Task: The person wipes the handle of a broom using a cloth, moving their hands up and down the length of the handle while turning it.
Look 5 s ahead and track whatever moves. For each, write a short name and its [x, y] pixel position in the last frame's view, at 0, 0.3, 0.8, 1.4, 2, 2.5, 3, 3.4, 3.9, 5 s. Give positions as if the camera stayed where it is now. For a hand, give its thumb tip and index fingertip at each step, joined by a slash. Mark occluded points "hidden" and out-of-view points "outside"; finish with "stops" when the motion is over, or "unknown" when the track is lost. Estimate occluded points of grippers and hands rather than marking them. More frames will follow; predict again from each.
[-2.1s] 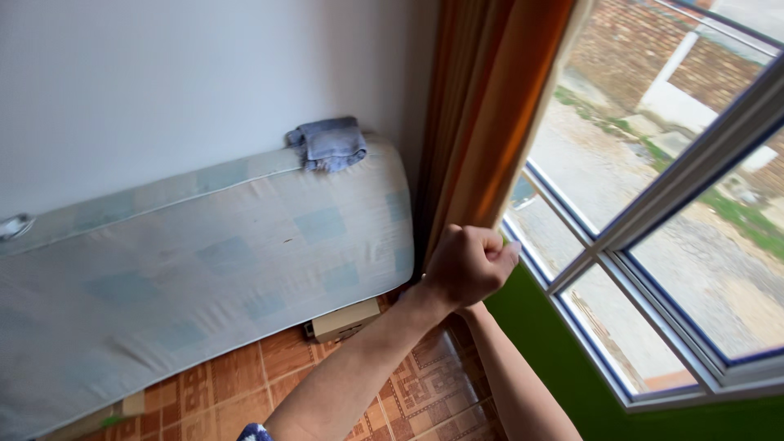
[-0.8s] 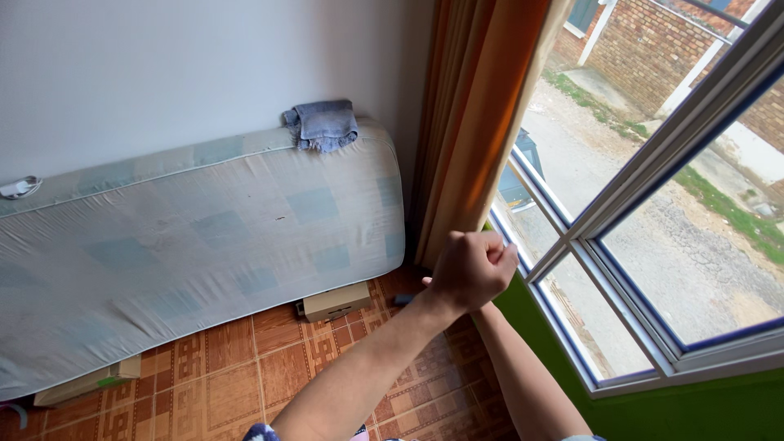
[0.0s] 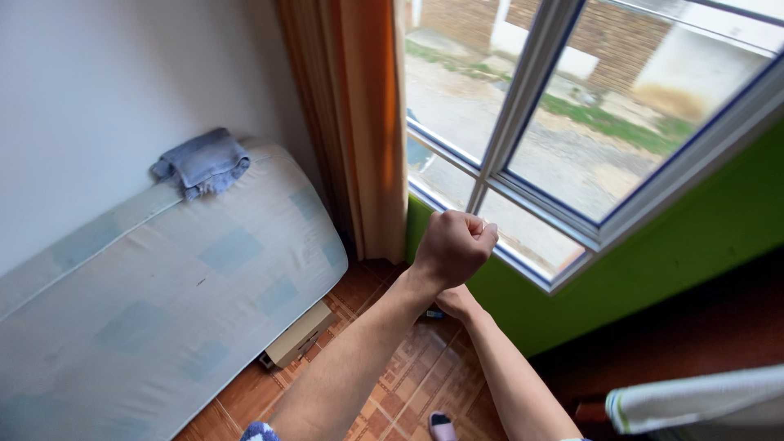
wooden-handled broom with blue head: [437, 303] [420, 344] [374, 386] [368, 419] outside outside outside outside outside outside
left hand: [489, 225]/[473, 257] [493, 276]/[473, 305] [410, 340]/[407, 351] outside outside outside outside outside outside outside
right hand: [420, 270]/[423, 269] [417, 307]/[420, 298] [386, 336]/[393, 334] [344, 403]/[353, 385] outside outside outside outside outside outside

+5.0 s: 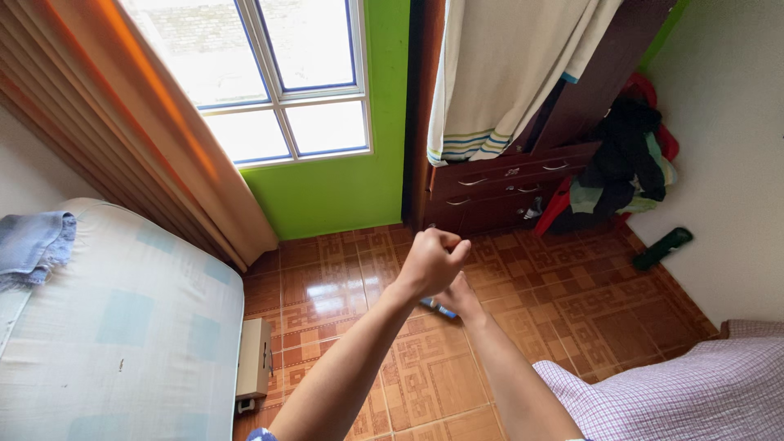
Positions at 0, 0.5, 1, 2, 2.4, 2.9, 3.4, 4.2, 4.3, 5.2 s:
wooden-handled broom with blue head: [437, 300] [437, 310] [504, 316] [319, 353] [273, 416] [265, 414] outside outside outside outside
left hand: [467, 241]/[450, 265] [506, 229]/[486, 240] [522, 245]/[504, 275] [301, 256]/[290, 294] [224, 311]/[223, 357] [236, 400]/[251, 419] outside outside outside outside
right hand: [419, 279]/[421, 266] [427, 263]/[429, 259] [479, 297]/[483, 302] [300, 336]/[306, 342] [255, 394]/[266, 396] [258, 386]/[258, 381] outside outside outside outside

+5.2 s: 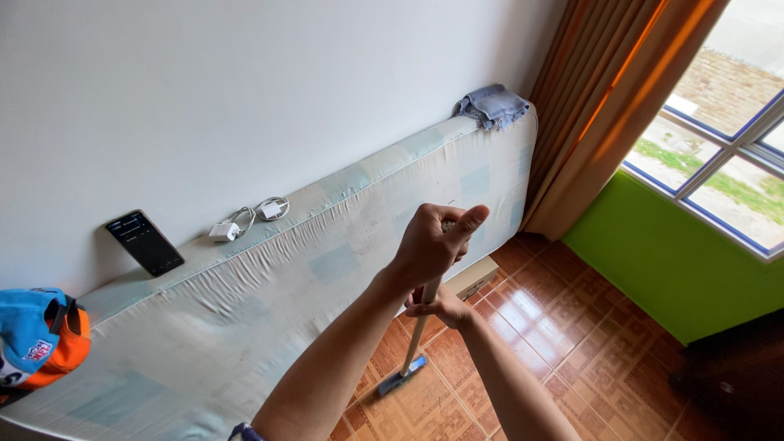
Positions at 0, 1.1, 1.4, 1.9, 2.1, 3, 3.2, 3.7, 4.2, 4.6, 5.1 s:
wooden-handled broom with blue head: [423, 318] [530, 284] [543, 277] hidden hidden [544, 301] [542, 295] [468, 225] [401, 186] [387, 185] [389, 181]
small dark bottle with white label: hidden hidden hidden hidden [502, 317] [507, 323] [473, 325] stops
left hand: [480, 215]/[455, 254] [648, 263]/[622, 265] [660, 263]/[641, 268] [643, 244]/[627, 266] [635, 235]/[622, 253] [597, 217]/[583, 247] [574, 196]/[559, 229] [470, 130]/[448, 140] [379, 128]/[380, 138] [377, 152]/[367, 163] [431, 173]/[432, 197]
right hand: [408, 315]/[413, 307] [546, 263]/[535, 247] [558, 259]/[548, 246] [535, 262]/[522, 252] [527, 257]/[514, 248] [492, 283]/[484, 273] [480, 277]/[483, 281] [436, 227]/[435, 220] [397, 195]/[395, 181] [391, 194]/[391, 178] [455, 204]/[458, 196]

